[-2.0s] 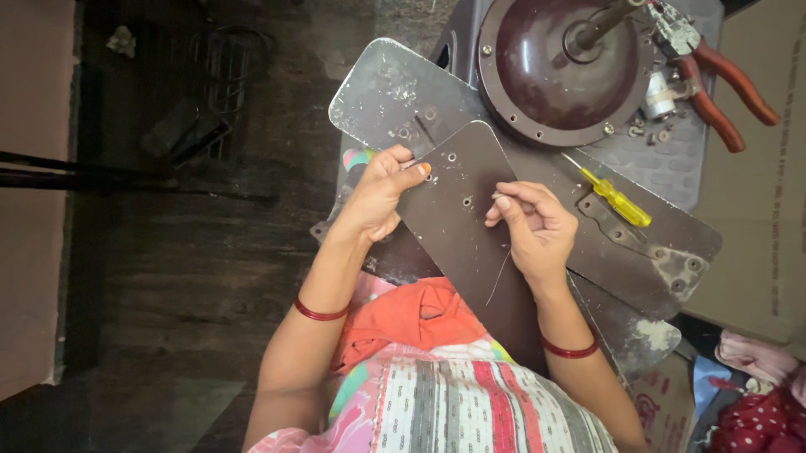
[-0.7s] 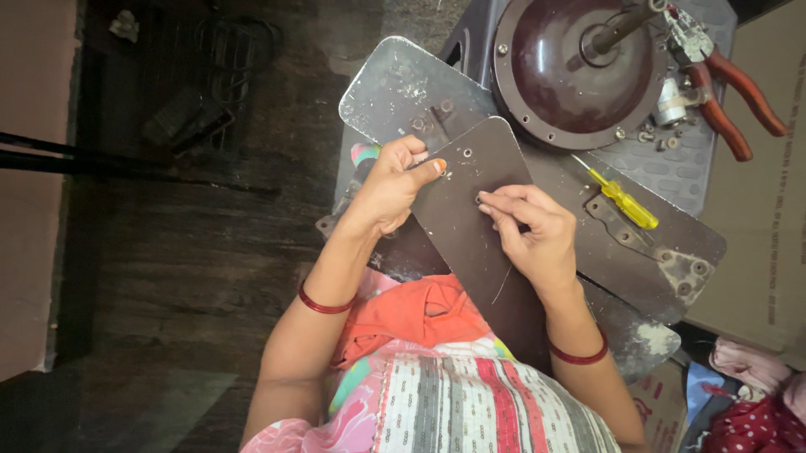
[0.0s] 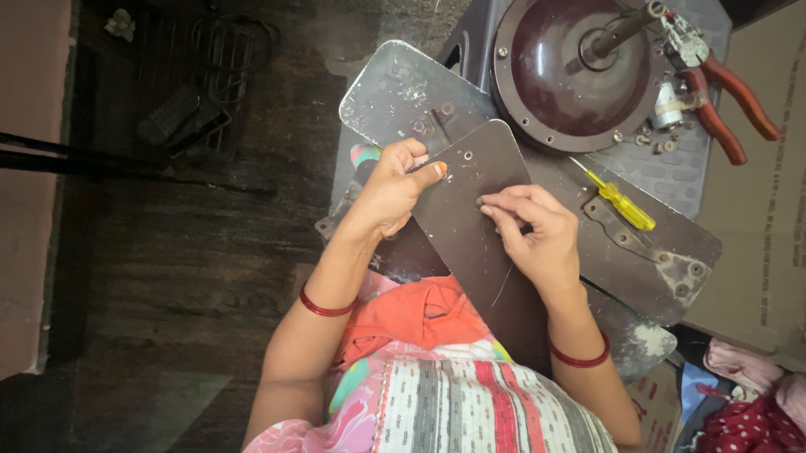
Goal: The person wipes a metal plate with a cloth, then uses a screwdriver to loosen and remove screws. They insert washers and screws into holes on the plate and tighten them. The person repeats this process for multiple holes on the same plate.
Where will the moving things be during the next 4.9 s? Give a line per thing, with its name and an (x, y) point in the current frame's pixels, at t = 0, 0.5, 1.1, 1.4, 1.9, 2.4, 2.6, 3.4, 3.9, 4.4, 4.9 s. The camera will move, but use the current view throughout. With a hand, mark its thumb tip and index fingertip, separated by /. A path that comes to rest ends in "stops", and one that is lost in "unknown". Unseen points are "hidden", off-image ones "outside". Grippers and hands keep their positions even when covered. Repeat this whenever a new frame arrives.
brown metal fan blade: (504, 257) (527, 270) (531, 270) (521, 263) (511, 265) (512, 266) (513, 266) (525, 273) stops
small metal screw: hidden hidden (660, 148) (638, 157) (487, 175) (477, 164) (476, 163) (653, 165) hidden hidden hidden
left hand: (445, 166)/(444, 163) (443, 167)/(443, 153) (442, 165)/(437, 155) (443, 167)/(436, 153) (444, 171)/(441, 144) (444, 171)/(439, 145) (444, 172)/(438, 149) (438, 170)/(433, 153) (439, 169)/(432, 158) (438, 171)/(430, 162) (437, 173)/(428, 164)
right hand: (493, 206)/(489, 195) (683, 157)/(681, 146) (668, 153)/(682, 146) (636, 165)/(645, 152) (493, 178)/(495, 163) (484, 169)/(487, 155) (486, 169)/(489, 155) (659, 171)/(669, 165) (659, 150)/(665, 132) (707, 148)/(706, 140) (647, 136)/(656, 135)

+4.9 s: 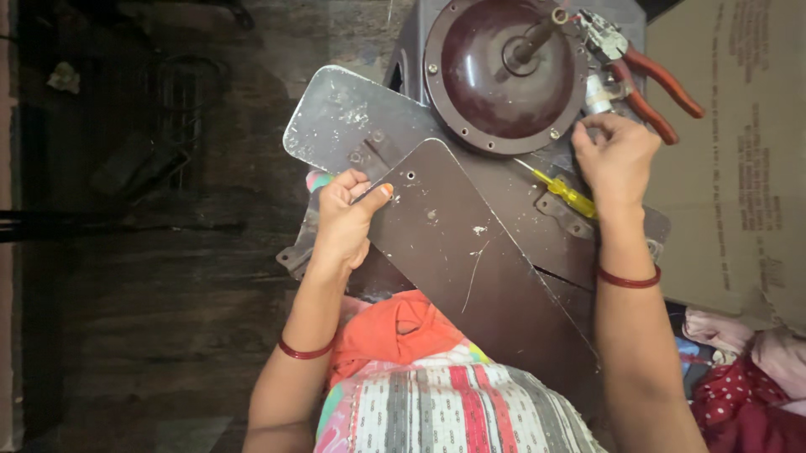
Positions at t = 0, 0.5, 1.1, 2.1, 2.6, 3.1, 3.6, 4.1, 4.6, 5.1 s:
brown metal fan blade: (484, 273) (483, 269) (490, 272) (524, 263) (511, 227) (502, 220) (496, 220) stops
rusty metal blade bracket: (374, 154) (374, 151) (392, 138) (362, 231) (354, 177) (349, 173) (349, 168) stops
small metal screw: (432, 215) (432, 213) hidden (441, 243) (415, 199) (406, 193) (406, 192) (397, 189) stops
small bunch of nuts and washers: hidden hidden hidden hidden hidden hidden hidden hidden (424, 169) (448, 183)
left hand: (388, 189)/(378, 181) (389, 187)/(379, 179) (403, 178)/(390, 167) (330, 214)/(349, 213) (375, 237)/(382, 200) (384, 207)/(372, 186) (383, 204)/(372, 178) (385, 193)/(367, 175) stops
right hand: (581, 126)/(589, 123) (532, 175)/(524, 179) (451, 219)/(447, 201) (478, 288)/(455, 244) (427, 235)/(423, 207) (441, 245)/(427, 203) (446, 168)/(438, 177) (426, 180)/(410, 180) (433, 161)/(419, 171) (446, 158)/(429, 174)

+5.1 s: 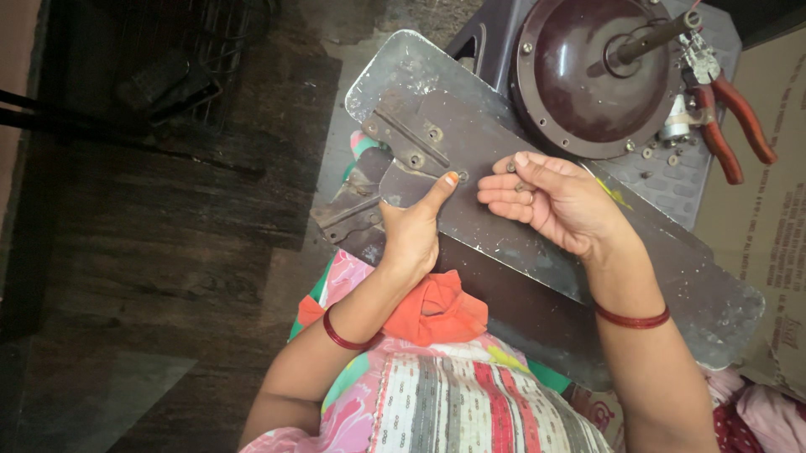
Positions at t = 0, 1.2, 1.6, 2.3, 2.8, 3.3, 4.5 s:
brown metal fan blade: (560, 228) (560, 230) (565, 236) (558, 247) (561, 245) (559, 250) (555, 251)
small bunch of nuts and washers: (519, 182) (514, 179) (531, 178) (633, 170) stops
small flat metal washer: hidden hidden hidden (664, 154) (656, 154) (619, 188) (463, 188)
right hand: (525, 156)/(501, 169) (524, 179)/(499, 166) (540, 181)/(528, 169) (640, 183)/(656, 164) (662, 158)/(674, 154) (626, 194)/(623, 182) (471, 183)/(472, 177)

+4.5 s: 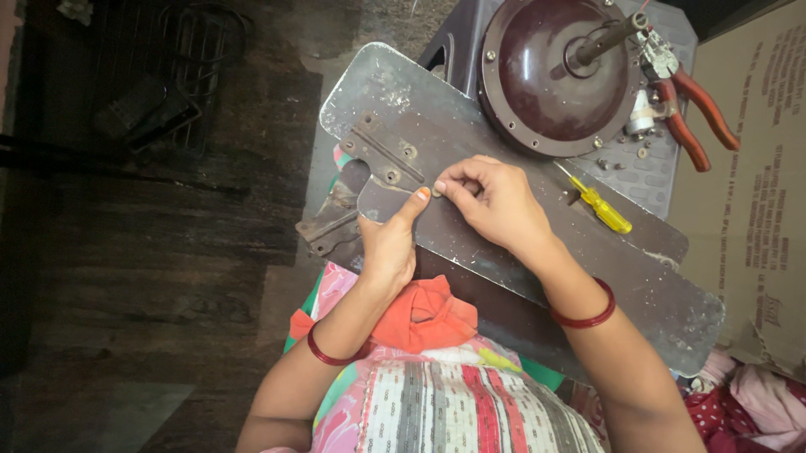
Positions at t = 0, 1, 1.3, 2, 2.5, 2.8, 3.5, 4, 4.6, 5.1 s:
small metal nut: hidden hidden (629, 135) (437, 188) stops
right hand: (444, 186)/(445, 180) (639, 151)/(647, 142) (631, 141)/(645, 139) (446, 200)/(442, 181) (440, 201)/(435, 181) (444, 202)/(435, 184) (444, 202)/(436, 186) (446, 204)/(435, 182) (442, 203)/(443, 186) (445, 207)/(440, 178)

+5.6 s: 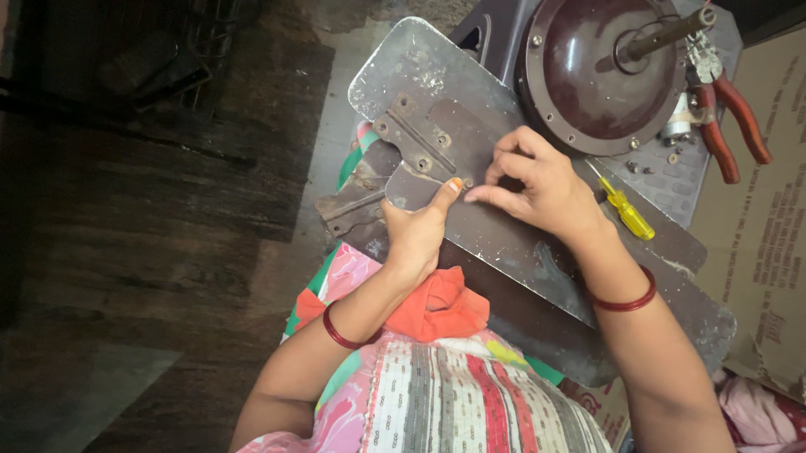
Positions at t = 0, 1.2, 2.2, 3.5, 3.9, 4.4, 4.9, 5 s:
right hand: (475, 203)/(485, 175) (476, 200)/(480, 174) (476, 197)/(480, 175) (478, 194)/(475, 179) (462, 191)/(472, 180) (478, 197)/(472, 178) (466, 192)/(474, 181) (468, 192)/(479, 180)

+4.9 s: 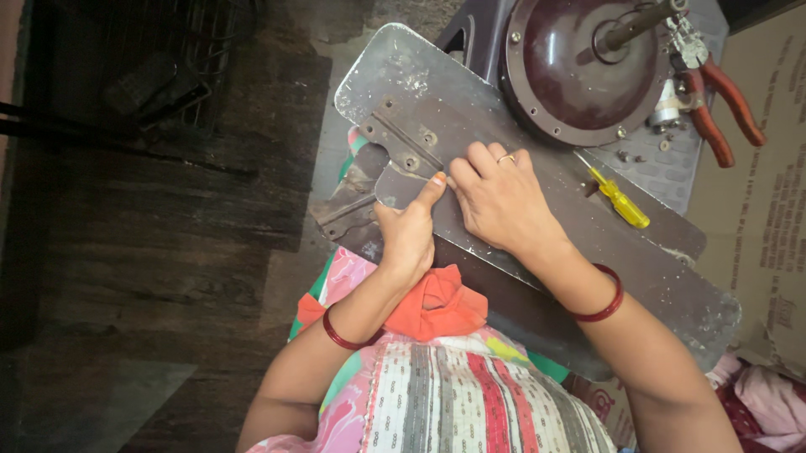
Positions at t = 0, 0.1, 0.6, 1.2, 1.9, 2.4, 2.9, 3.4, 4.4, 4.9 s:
brown metal fan blade: (547, 237) (546, 238) (549, 239) (547, 241) (545, 244) (540, 238) (536, 235) (533, 240) (513, 267) (511, 269)
rusty metal blade bracket: (408, 143) (406, 144) (409, 145) (404, 143) (405, 147) (409, 150) (410, 150) (412, 153) (415, 165) (415, 165)
small flat metal washer: hidden hidden hidden (452, 180) (454, 185) (458, 189) (459, 185) (462, 185) (453, 210) (452, 212)
small metal nut: (453, 181) (454, 182) (456, 183) (452, 180) (454, 185) (458, 189) (459, 185) (462, 185) (453, 210) (452, 212)
small metal screw: hidden hidden hidden hidden hidden (603, 151) (494, 152) (469, 80) hidden hidden
left hand: (439, 179)/(426, 165) (439, 178)/(425, 165) (439, 179)/(424, 163) (437, 179)/(416, 158) (424, 174)/(413, 161) (396, 174)/(378, 160) (380, 151)/(372, 142) (399, 157)/(393, 167) (403, 159)/(401, 160) (404, 159)/(400, 163)
right hand: (452, 187)/(459, 176) (454, 187)/(463, 175) (468, 192)/(456, 176) (580, 157)/(584, 149) (626, 164)/(634, 147) (606, 159)/(609, 147) (500, 158)/(500, 145) (472, 86)/(471, 86) (450, 143)/(435, 151) (448, 143)/(435, 154)

